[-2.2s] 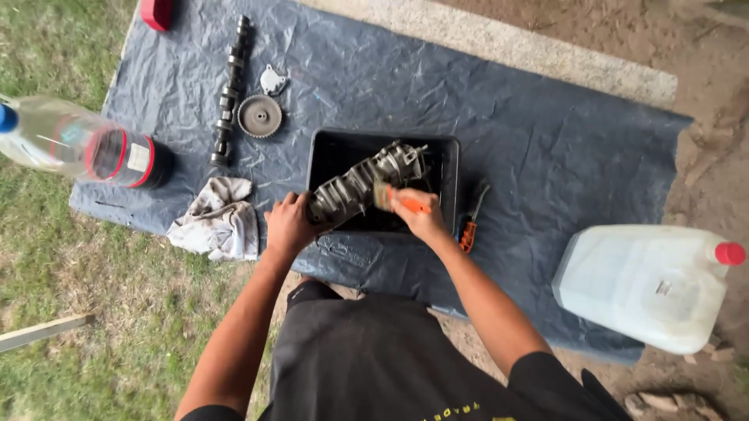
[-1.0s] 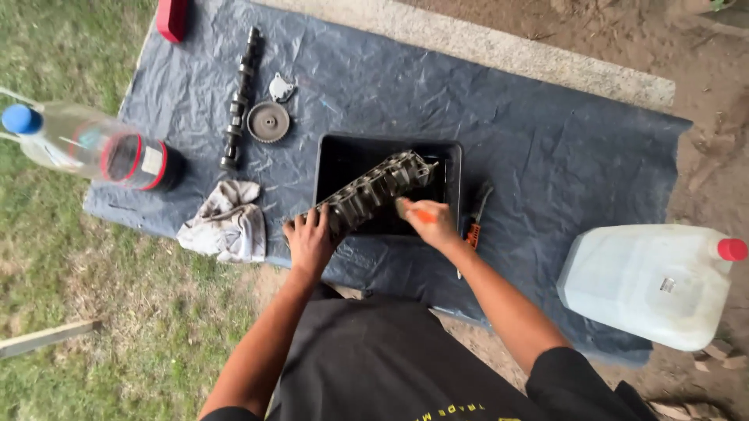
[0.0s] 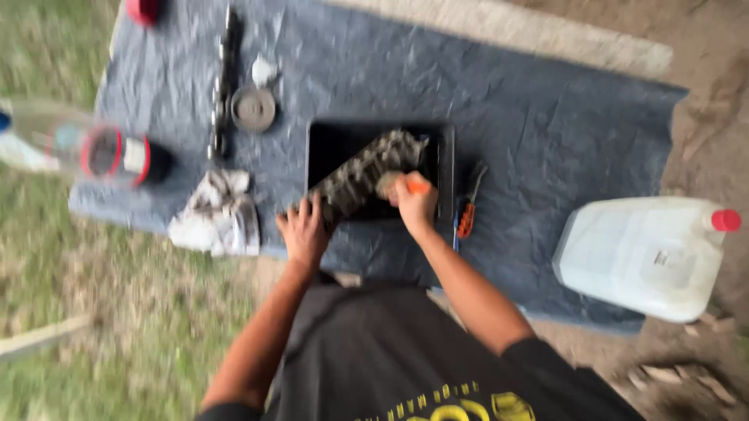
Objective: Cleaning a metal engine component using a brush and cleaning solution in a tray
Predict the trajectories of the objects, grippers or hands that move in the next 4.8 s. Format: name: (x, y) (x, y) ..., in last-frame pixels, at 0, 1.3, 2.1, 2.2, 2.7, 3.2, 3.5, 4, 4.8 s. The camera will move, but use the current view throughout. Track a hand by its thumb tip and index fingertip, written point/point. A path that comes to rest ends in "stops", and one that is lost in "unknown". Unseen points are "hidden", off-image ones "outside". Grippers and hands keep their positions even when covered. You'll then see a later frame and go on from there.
orange-handled paintbrush: (404, 186) (409, 198) (391, 193) (394, 191) (380, 186) (373, 182) (373, 191) (385, 205) (414, 183)
right hand: (397, 185)/(396, 191) (402, 192)/(405, 191) (389, 193)/(388, 191) (385, 191)/(382, 188) (370, 194)/(367, 192) (370, 187)/(368, 184) (368, 198)/(364, 195) (384, 214)/(378, 210) (404, 186)/(406, 190)

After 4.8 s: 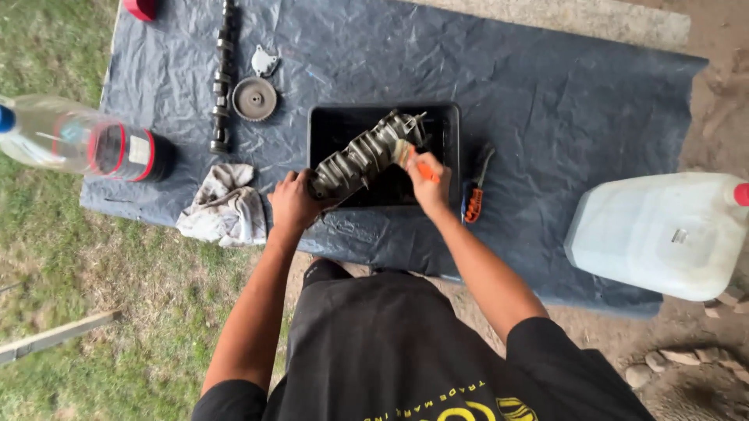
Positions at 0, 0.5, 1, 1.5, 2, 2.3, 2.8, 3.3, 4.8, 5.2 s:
metal engine housing: (363, 159) (365, 166) (366, 163) (365, 161) (365, 159) (366, 161) (365, 161) (364, 159) (359, 177) (357, 177)
orange-handled paintbrush: (417, 163) (414, 172) (409, 175) (405, 176) (398, 190) (423, 166) (403, 168) (399, 160) (398, 162) (380, 161)
right hand: (407, 167)/(409, 171) (399, 169)/(399, 176) (395, 172)/(398, 179) (394, 175)/(397, 179) (394, 182)/(397, 187) (408, 162)/(412, 166) (397, 162)/(400, 164) (385, 167)/(390, 171) (394, 165)/(396, 163) (371, 164)/(373, 166)

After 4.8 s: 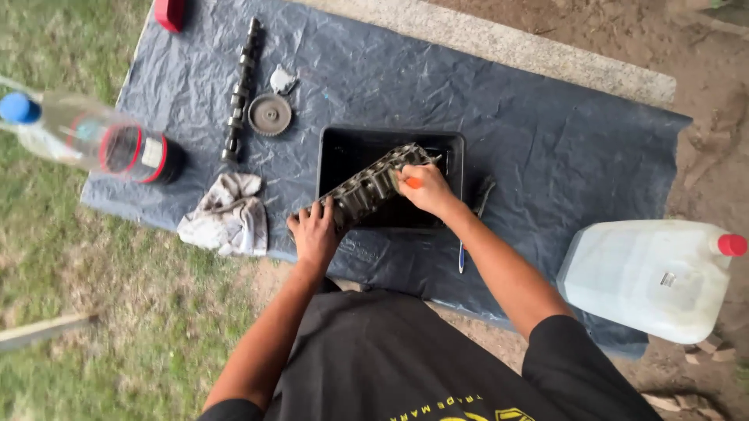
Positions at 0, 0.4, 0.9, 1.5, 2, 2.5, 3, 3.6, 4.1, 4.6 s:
orange-handled paintbrush: (406, 180) (389, 177) (372, 182) (377, 172) (387, 188) (383, 206) (371, 205) (390, 204) (435, 197) (372, 224)
left hand: (342, 223)/(329, 196) (340, 222)/(328, 196) (341, 220)/(329, 195) (339, 221)/(328, 196) (338, 218)/(328, 195) (331, 224)/(304, 189) (328, 225)/(305, 205) (323, 218)/(310, 212) (315, 206)/(314, 216) (317, 206)/(313, 222)
right hand: (402, 182)/(403, 180) (380, 180)/(382, 182) (367, 183)/(366, 182) (371, 175)/(370, 173) (381, 190)/(381, 187) (375, 211)/(379, 204) (365, 200)/(369, 196) (372, 203)/(375, 203) (424, 194)/(429, 194) (370, 220)/(376, 222)

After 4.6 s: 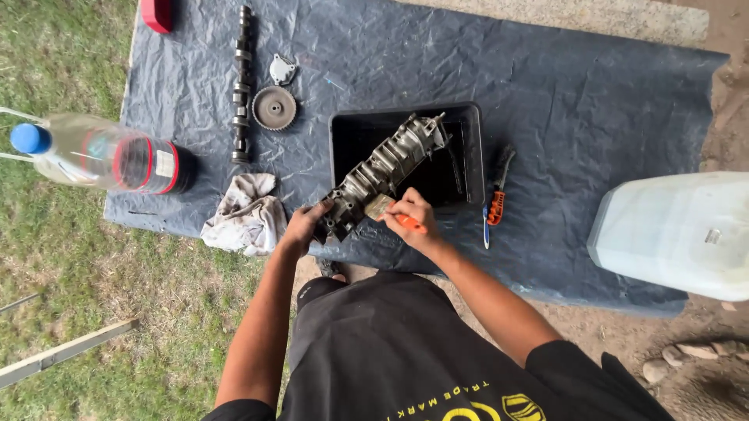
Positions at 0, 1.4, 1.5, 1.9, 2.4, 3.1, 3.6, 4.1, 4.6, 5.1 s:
orange-handled paintbrush: (393, 214) (394, 192) (382, 200) (400, 193) (396, 216) (418, 198) (412, 196) (410, 204) (417, 196) (407, 204)
right hand: (391, 210)/(398, 212) (386, 187)/(391, 193) (376, 198)/(383, 200) (391, 194)/(397, 198) (391, 205)/(396, 211) (399, 196)/(408, 198) (402, 195)/(409, 200) (395, 201)/(404, 206) (412, 189)/(419, 194) (400, 197)/(407, 199)

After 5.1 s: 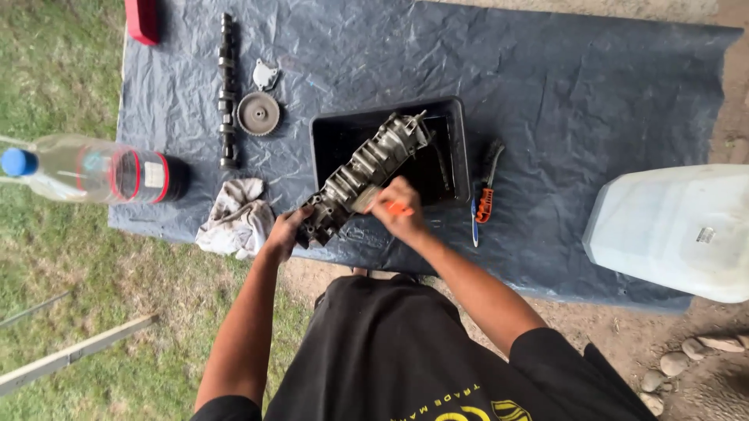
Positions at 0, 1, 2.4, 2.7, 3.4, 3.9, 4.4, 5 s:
orange-handled paintbrush: (383, 203) (366, 200) (364, 195) (364, 186) (379, 198) (386, 196) (369, 213) (387, 173)
left hand: (315, 205)/(315, 220) (320, 214)/(311, 211) (328, 222)/(312, 212) stops
right hand: (376, 197)/(382, 199) (362, 191)/(366, 197) (357, 193)/(361, 192) (358, 188)/(364, 190) (374, 197)/(376, 198) (382, 189)/(385, 190) (362, 209)/(367, 209) (382, 176)/(378, 176)

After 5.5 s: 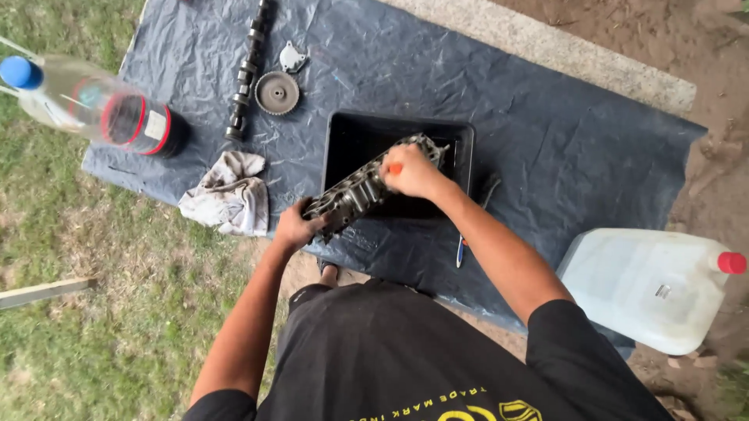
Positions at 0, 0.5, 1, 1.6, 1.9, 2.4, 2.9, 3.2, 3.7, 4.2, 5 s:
orange-handled paintbrush: (391, 173) (390, 174) (399, 174) (398, 186) (422, 177) (412, 180) (409, 173) (427, 162) (412, 186) (406, 185) (423, 161)
left hand: (333, 217)/(315, 205) (333, 216)/(312, 203) (332, 217)/(311, 205) (334, 218)/(315, 206) (338, 220)/(317, 206) (338, 221)/(319, 208) (334, 219)/(317, 210) (334, 218)/(315, 208) (320, 203)/(315, 214) (324, 199)/(319, 213) (336, 223)/(319, 210)
right hand: (385, 178)/(381, 179) (385, 176)/(381, 176) (393, 176)/(391, 173) (392, 187)/(391, 184) (413, 181)/(413, 178) (411, 173)/(414, 174) (410, 169)/(415, 170) (419, 159)/(423, 159) (409, 185)/(413, 184) (406, 178)/(410, 181) (418, 159)/(421, 163)

